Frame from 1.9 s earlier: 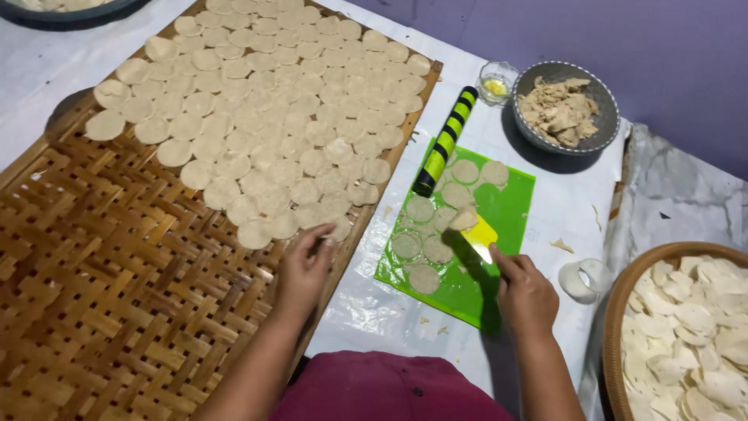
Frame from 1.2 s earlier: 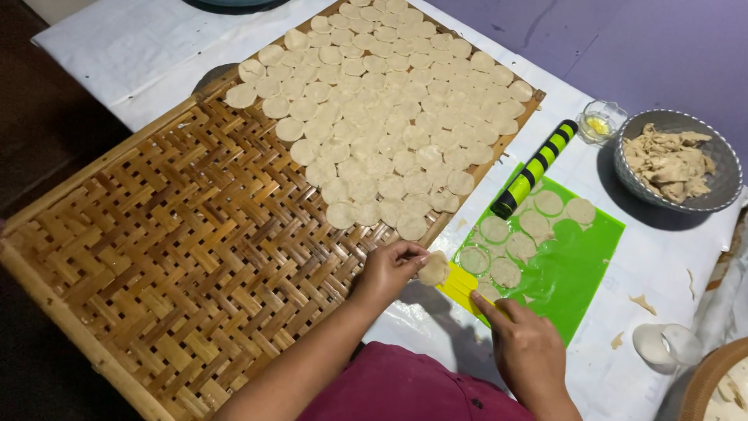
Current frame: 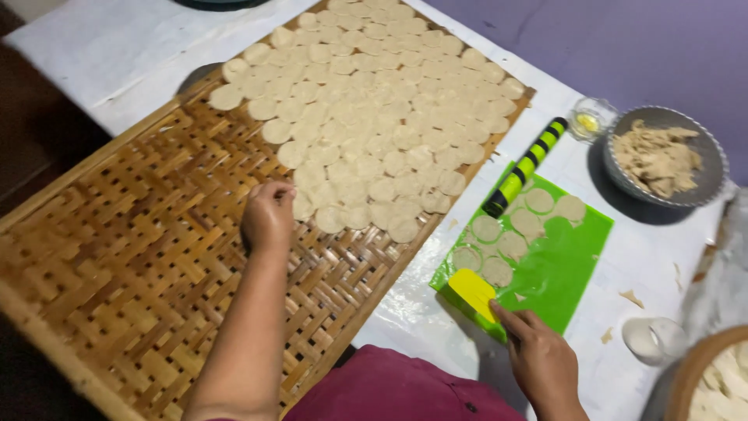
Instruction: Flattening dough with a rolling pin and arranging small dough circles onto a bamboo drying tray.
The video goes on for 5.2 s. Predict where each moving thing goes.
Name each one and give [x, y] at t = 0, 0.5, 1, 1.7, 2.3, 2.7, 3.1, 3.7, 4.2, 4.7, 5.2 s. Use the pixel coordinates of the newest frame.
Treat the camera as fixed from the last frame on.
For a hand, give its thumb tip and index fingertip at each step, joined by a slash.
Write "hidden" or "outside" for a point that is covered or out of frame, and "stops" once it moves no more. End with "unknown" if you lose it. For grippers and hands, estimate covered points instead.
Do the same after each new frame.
yellow spatula: [476, 292] [607, 259] [601, 273] [592, 251] [539, 241] [467, 271] [448, 270] [452, 284] [465, 291] [473, 294] [581, 273]
small dough circle: [569, 208] [569, 208] [569, 208] [569, 208] [513, 223] [433, 261] [418, 258] [294, 188] [295, 176] [289, 179] [283, 184]
left hand: [290, 197]/[291, 197] [283, 197]/[279, 188] [303, 222]/[301, 206] [304, 223]/[303, 206] [392, 241]/[403, 228] [415, 245]/[423, 240] [409, 254]/[412, 247] [284, 185]/[285, 179] [282, 172]/[287, 169] [272, 170]/[273, 173] [336, 203]/[333, 186]
right hand: [509, 336]/[494, 307] [607, 278]/[613, 275] [627, 299]/[616, 286] [623, 273]/[606, 265] [574, 284]/[555, 258] [508, 300]/[485, 278] [485, 300]/[468, 280] [487, 314]/[473, 298] [503, 325]/[485, 304] [509, 331]/[494, 307] [601, 310]/[589, 291]

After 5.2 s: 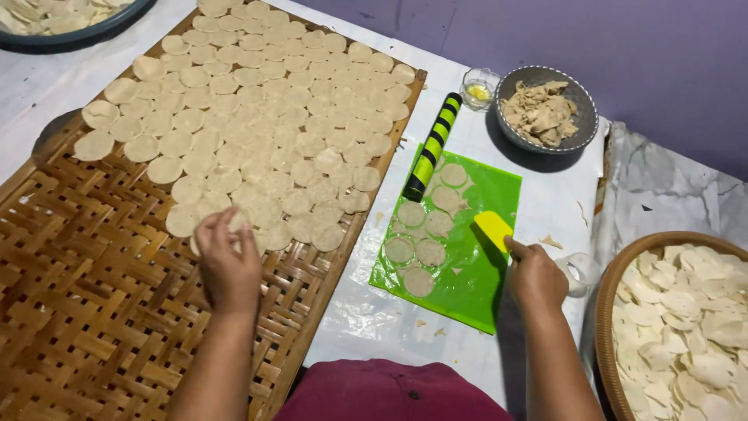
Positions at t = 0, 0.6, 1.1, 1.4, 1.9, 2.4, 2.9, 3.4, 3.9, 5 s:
yellow spatula: [496, 232] [476, 208] [519, 221] [519, 203] [494, 265] [489, 206] [473, 194] [468, 185] [443, 220] [418, 288]
small dough circle: [452, 174] [452, 174] [452, 174] [452, 174] [452, 174] [452, 174] [452, 174] [451, 174] [414, 209] [333, 233]
small dough scrap: [463, 207] [463, 207] [501, 211] [497, 194] [487, 232] stops
left hand: [242, 227]/[235, 211] [378, 308]/[383, 293] [371, 304]/[374, 292] [371, 304]/[377, 292] [370, 303]/[377, 293] [369, 301]/[377, 292] [368, 298]/[375, 292] [368, 299]/[376, 291] [356, 234]/[376, 236] [332, 238]/[331, 233]
right hand: [518, 260]/[506, 245] [499, 234]/[485, 219] [517, 236]/[532, 231] [542, 230]/[544, 204] [505, 306]/[500, 279] [508, 224]/[501, 214] [497, 206]/[492, 203] [489, 203]/[481, 192] [472, 244]/[459, 226] [448, 315]/[436, 293]

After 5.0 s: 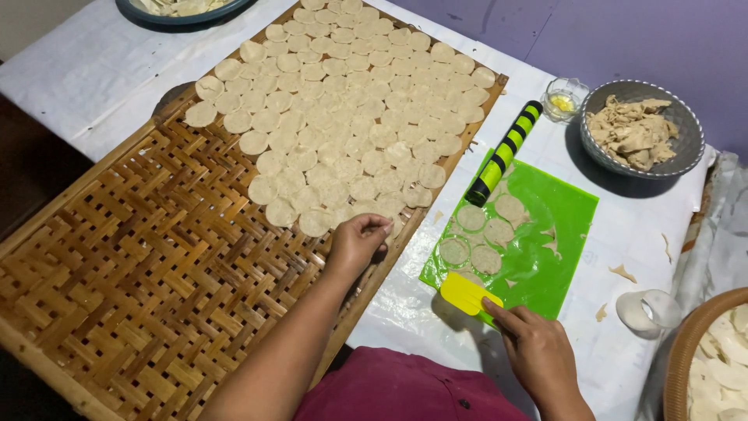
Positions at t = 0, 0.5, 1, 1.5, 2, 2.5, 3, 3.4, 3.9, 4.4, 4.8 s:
yellow spatula: [469, 296] [480, 302] [545, 298] [514, 287] [507, 280] [476, 295] [467, 297] [473, 296] [512, 287] [559, 231] [551, 243]
small dough circle: [390, 227] [406, 218] stops
small dough circle: [485, 260] [485, 260] [485, 260] [485, 260] [485, 265] [439, 281] [394, 264] [362, 245] stops
left hand: [389, 232]/[388, 226] [397, 209]/[399, 210] [411, 251]/[417, 230] [429, 303]/[435, 290] [425, 291]/[432, 281] [425, 274]/[431, 269] [393, 265]/[398, 257] [352, 239]/[354, 234] [345, 235]/[345, 234] [354, 239]/[355, 226] [436, 323]/[441, 313]
right hand: [498, 329]/[487, 304] [516, 340]/[500, 313] [568, 332]/[570, 310] [545, 315]/[525, 297] [536, 313]/[517, 288] [510, 328]/[487, 298] [497, 327]/[485, 306] [500, 330]/[490, 309] [541, 327]/[532, 304] [572, 268]/[577, 243] [567, 279]/[572, 255]

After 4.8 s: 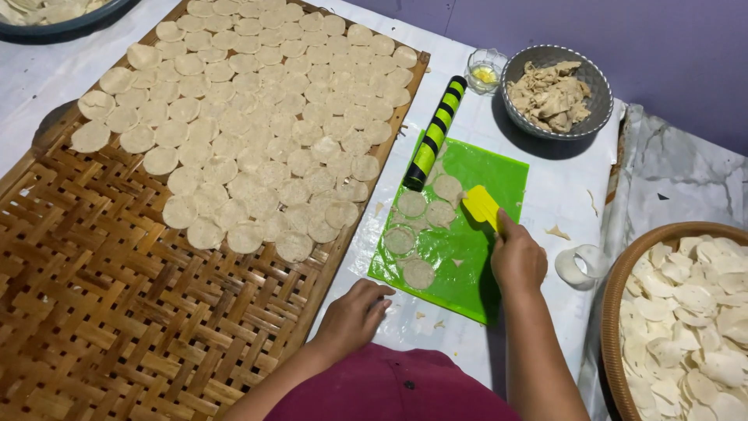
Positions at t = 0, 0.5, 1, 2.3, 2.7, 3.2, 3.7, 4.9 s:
yellow spatula: [483, 207] [485, 202] [472, 204] [501, 206] [483, 213] [479, 204] [471, 194] [402, 264]
small dough circle: [446, 187] [446, 187] [446, 187] [446, 187] [446, 187] [446, 187] [453, 182] [312, 262]
left hand: [385, 306]/[389, 295] [383, 300]/[385, 299] [383, 298]/[386, 296] [381, 299]/[385, 297] [382, 300]/[385, 297] [381, 299]/[385, 297] [383, 298]/[387, 295] [308, 265]/[311, 256]
right hand: [501, 239]/[503, 216] [499, 240]/[502, 207] [487, 241]/[489, 208] [501, 231]/[501, 222] [508, 234]/[496, 220] [503, 219]/[495, 212] [496, 220]/[485, 204] [432, 288]/[420, 268]

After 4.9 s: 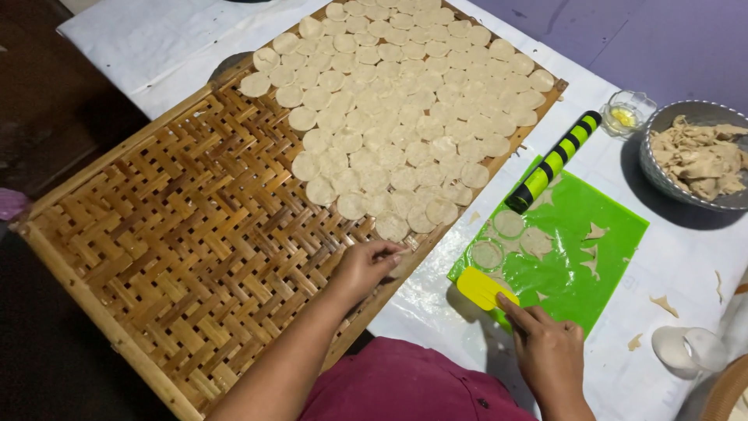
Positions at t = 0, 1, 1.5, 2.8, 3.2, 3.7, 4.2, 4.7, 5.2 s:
yellow spatula: [484, 290] [585, 287] [556, 285] [563, 289] [562, 288] [558, 270] [501, 287] [471, 292] [463, 287]
small dough circle: [402, 257] [360, 230] stops
small dough circle: [534, 241] [534, 241] [534, 241] [534, 241] [534, 241] [540, 250] [466, 270] [443, 278] [436, 275]
left hand: [397, 259]/[402, 251] [351, 220]/[354, 219] [360, 224]/[358, 205] [447, 304]/[456, 287] [442, 304]/[451, 286] [443, 303]/[452, 284] [431, 249]/[453, 262] [433, 263]/[439, 260] [379, 256]/[389, 254]
right hand: [510, 325]/[502, 300] [607, 327]/[606, 307] [578, 316]/[565, 299] [583, 329]/[580, 302] [596, 328]/[576, 299] [578, 304]/[573, 279] [541, 318]/[517, 291] [503, 320]/[487, 295] [497, 314]/[480, 290]

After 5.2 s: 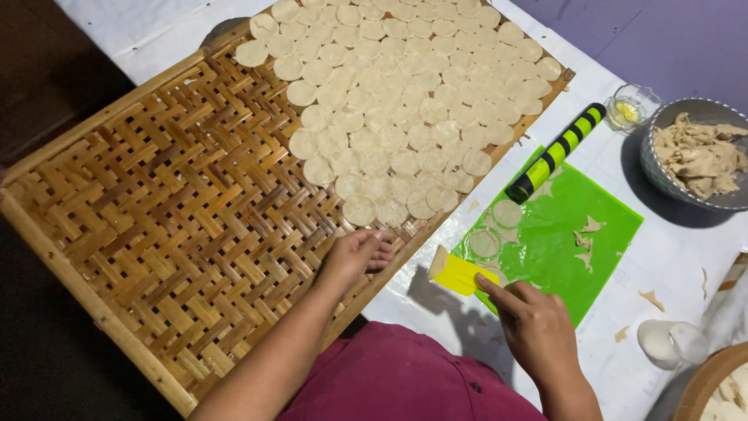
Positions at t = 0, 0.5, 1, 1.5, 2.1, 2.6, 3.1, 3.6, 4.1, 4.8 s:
yellow spatula: [463, 276] [463, 282] [460, 288] [464, 288] [516, 281] [546, 272] [546, 245] [534, 242] [521, 235] [466, 270]
small dough circle: [438, 262] [428, 267] [363, 234] [335, 200] stops
small dough circle: [507, 213] [507, 213] [507, 213] [507, 213] [507, 213] [507, 213] [507, 213] [507, 213] [501, 221] [435, 258]
left hand: [380, 240]/[390, 238] [414, 246]/[423, 250] [354, 217]/[361, 220] [324, 192]/[329, 187] [308, 187]/[307, 170] [399, 236]/[409, 221] [415, 257]/[422, 242] [421, 259]/[430, 246] [421, 256]/[431, 246] [424, 250]/[427, 247]
right hand: [495, 305]/[480, 280] [499, 311]/[481, 284] [493, 316]/[479, 292] [496, 317]/[483, 295] [551, 325]/[539, 296] [564, 309]/[557, 286] [576, 266]/[554, 252] [570, 257]/[550, 253] [545, 257]/[529, 245] [489, 290]/[477, 274]

